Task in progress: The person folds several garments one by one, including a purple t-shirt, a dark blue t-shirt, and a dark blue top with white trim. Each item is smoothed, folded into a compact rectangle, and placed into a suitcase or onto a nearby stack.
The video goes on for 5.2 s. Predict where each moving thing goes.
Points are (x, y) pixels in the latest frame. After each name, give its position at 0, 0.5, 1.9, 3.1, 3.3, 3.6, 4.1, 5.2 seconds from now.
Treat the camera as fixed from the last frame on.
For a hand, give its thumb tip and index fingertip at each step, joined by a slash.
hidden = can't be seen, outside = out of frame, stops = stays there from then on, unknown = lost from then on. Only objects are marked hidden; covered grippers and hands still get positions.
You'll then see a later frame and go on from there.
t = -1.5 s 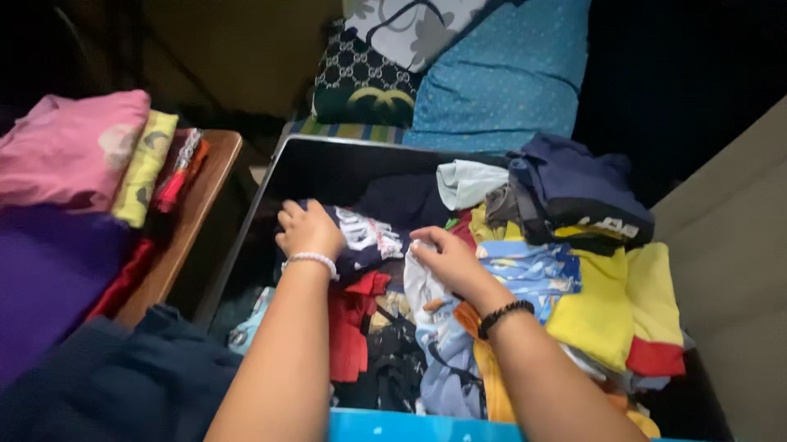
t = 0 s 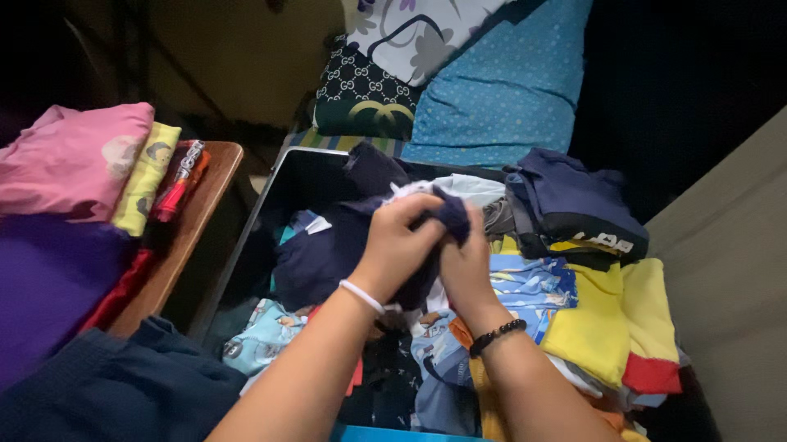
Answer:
navy t-shirt with white print: (363, 239) (353, 247) (390, 253) (409, 254) (405, 255) (404, 263) (405, 254) (418, 260)
left hand: (434, 222)/(435, 209) (412, 214)/(405, 208) (397, 200)/(392, 191) (457, 246)/(453, 228) (406, 206)/(420, 204) (425, 226)/(419, 219) (401, 210)/(411, 206) (401, 195)/(434, 211)
right hand: (437, 230)/(444, 202) (419, 245)/(419, 235) (451, 240)/(465, 223) (493, 225)/(508, 204) (446, 237)/(448, 223) (461, 223)/(450, 218) (429, 243)/(444, 228) (467, 223)/(449, 224)

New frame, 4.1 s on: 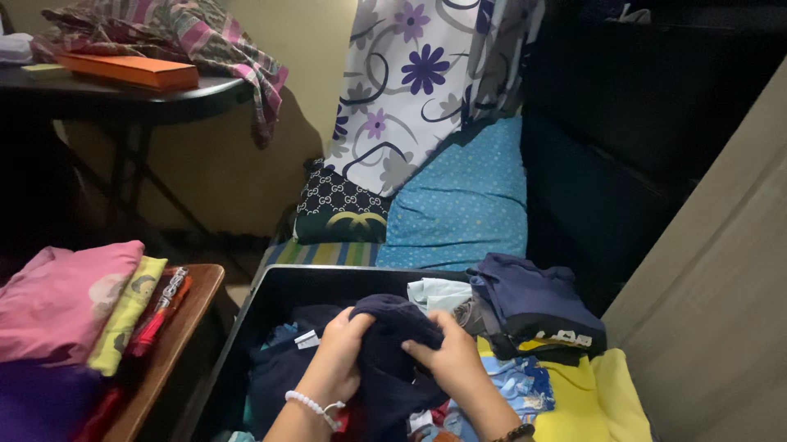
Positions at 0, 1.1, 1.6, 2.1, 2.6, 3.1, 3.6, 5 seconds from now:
navy t-shirt with white print: (384, 359) (396, 365) (383, 367) (393, 324) (378, 356) (399, 356) (391, 356) (394, 366)
left hand: (376, 315)/(386, 309) (374, 304)/(405, 318) (398, 342)/(393, 324) (316, 290)/(338, 292) (366, 328)/(366, 300) (352, 305)/(367, 311) (375, 311)/(386, 296) (384, 318)/(380, 315)
right hand: (407, 344)/(420, 327) (440, 320)/(424, 322) (444, 306)/(437, 314) (490, 299)/(484, 313) (405, 343)/(408, 323) (443, 322)/(432, 323) (421, 320)/(416, 318) (412, 330)/(428, 310)

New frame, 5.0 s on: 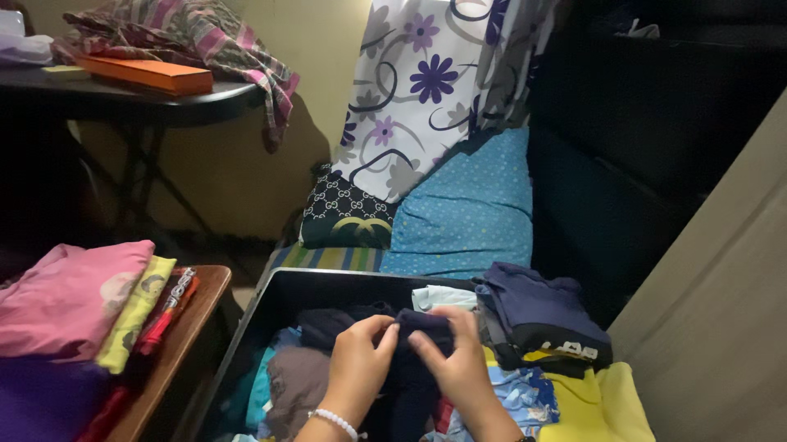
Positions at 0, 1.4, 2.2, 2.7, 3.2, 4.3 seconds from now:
navy t-shirt with white print: (403, 374) (391, 361) (409, 374) (409, 356) (390, 373) (396, 355)
left hand: (394, 326)/(390, 323) (359, 320)/(351, 324) (386, 323)/(365, 309) (349, 304)/(361, 301) (364, 320)/(368, 290) (394, 323)/(378, 315)
right hand: (422, 338)/(438, 320) (472, 312)/(468, 316) (447, 329)/(423, 333) (460, 316)/(438, 321) (403, 355)/(411, 332) (421, 336)/(423, 332)

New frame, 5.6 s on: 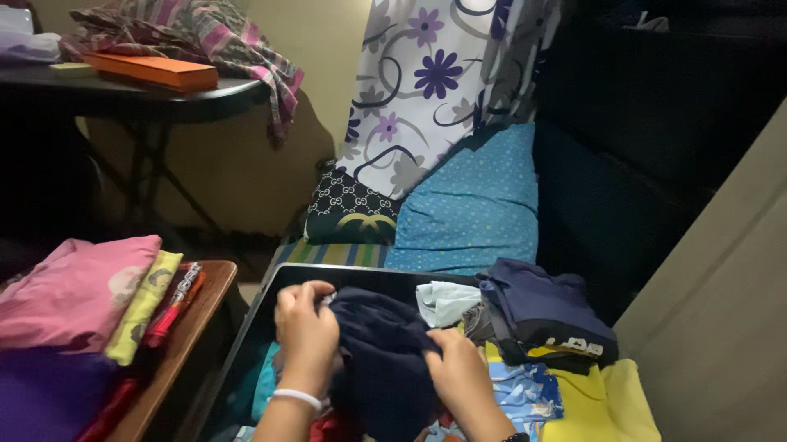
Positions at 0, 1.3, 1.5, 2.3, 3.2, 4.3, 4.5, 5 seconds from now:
navy t-shirt with white print: (384, 359) (396, 356) (389, 357) (400, 347) (397, 354) (416, 347) (415, 363) (403, 370)
left hand: (336, 292)/(337, 283) (367, 318)/(371, 311) (353, 306)/(354, 294) (326, 304)/(333, 292) (342, 304)/(336, 293) (369, 318)/(357, 309) (382, 322)/(371, 306) (359, 317)/(362, 316)
right hand: (426, 351)/(429, 334) (416, 346)/(430, 328) (421, 347)/(431, 339) (493, 314)/(485, 318) (459, 323)/(459, 319) (497, 312)/(480, 306) (472, 321)/(453, 310) (463, 322)/(459, 308)

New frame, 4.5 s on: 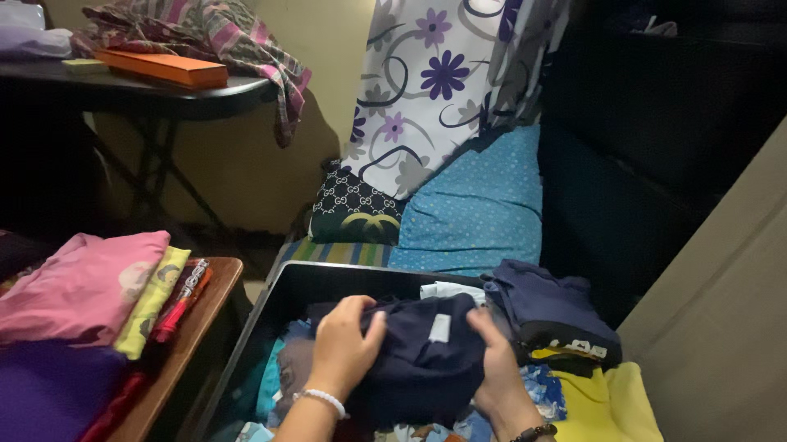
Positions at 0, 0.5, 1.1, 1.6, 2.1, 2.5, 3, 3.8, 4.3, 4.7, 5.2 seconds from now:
navy t-shirt with white print: (416, 360) (403, 366) (380, 347) (381, 356) (400, 350) (403, 351) (391, 364) (372, 385) (356, 378) (315, 404) (338, 363)
left hand: (383, 318)/(371, 302) (359, 313)/(363, 312) (341, 318)/(335, 259) (348, 299)/(328, 277) (406, 345)/(399, 321) (382, 334)/(393, 319) (351, 315)/(358, 297) (394, 336)/(377, 347) outside (149, 420)/(168, 416) (174, 355)/(188, 324)
right hand: (473, 319)/(454, 307) (463, 319)/(459, 305) (390, 430)/(382, 376) (413, 367)/(419, 337) (431, 331)/(433, 320) (430, 340)/(434, 327) (457, 325)/(447, 315) (409, 374)/(404, 360) (404, 406)/(422, 390) (404, 332)/(394, 331) (470, 267)/(481, 268)

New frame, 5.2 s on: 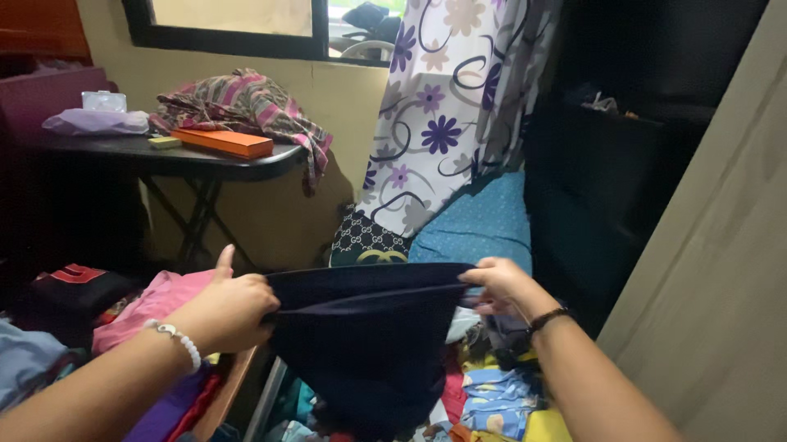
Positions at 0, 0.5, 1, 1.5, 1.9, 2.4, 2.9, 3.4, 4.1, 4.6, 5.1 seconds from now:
navy t-shirt with white print: (369, 344) (415, 264) (379, 364) (386, 326) (435, 319) (485, 326) (460, 307) (441, 304) (426, 396) (429, 221) outside
left hand: (267, 332)/(271, 314) (268, 168)/(290, 151) (254, 400)/(251, 373) (394, 255)/(407, 231) (428, 312)/(421, 279) (429, 358)/(426, 335) (345, 266)/(347, 234) (314, 205)/(325, 206) (289, 325)/(296, 318) (293, 167)/(296, 146) outside
right hand: (462, 277)/(470, 278) (554, 144)/(528, 136) (510, 388)/(489, 384) (426, 286)/(424, 236) (470, 214)/(472, 199) (546, 194)/(545, 176) (599, 246)/(617, 249) (588, 206)/(566, 201) (579, 380)/(581, 376) (631, 187)/(618, 177) outside

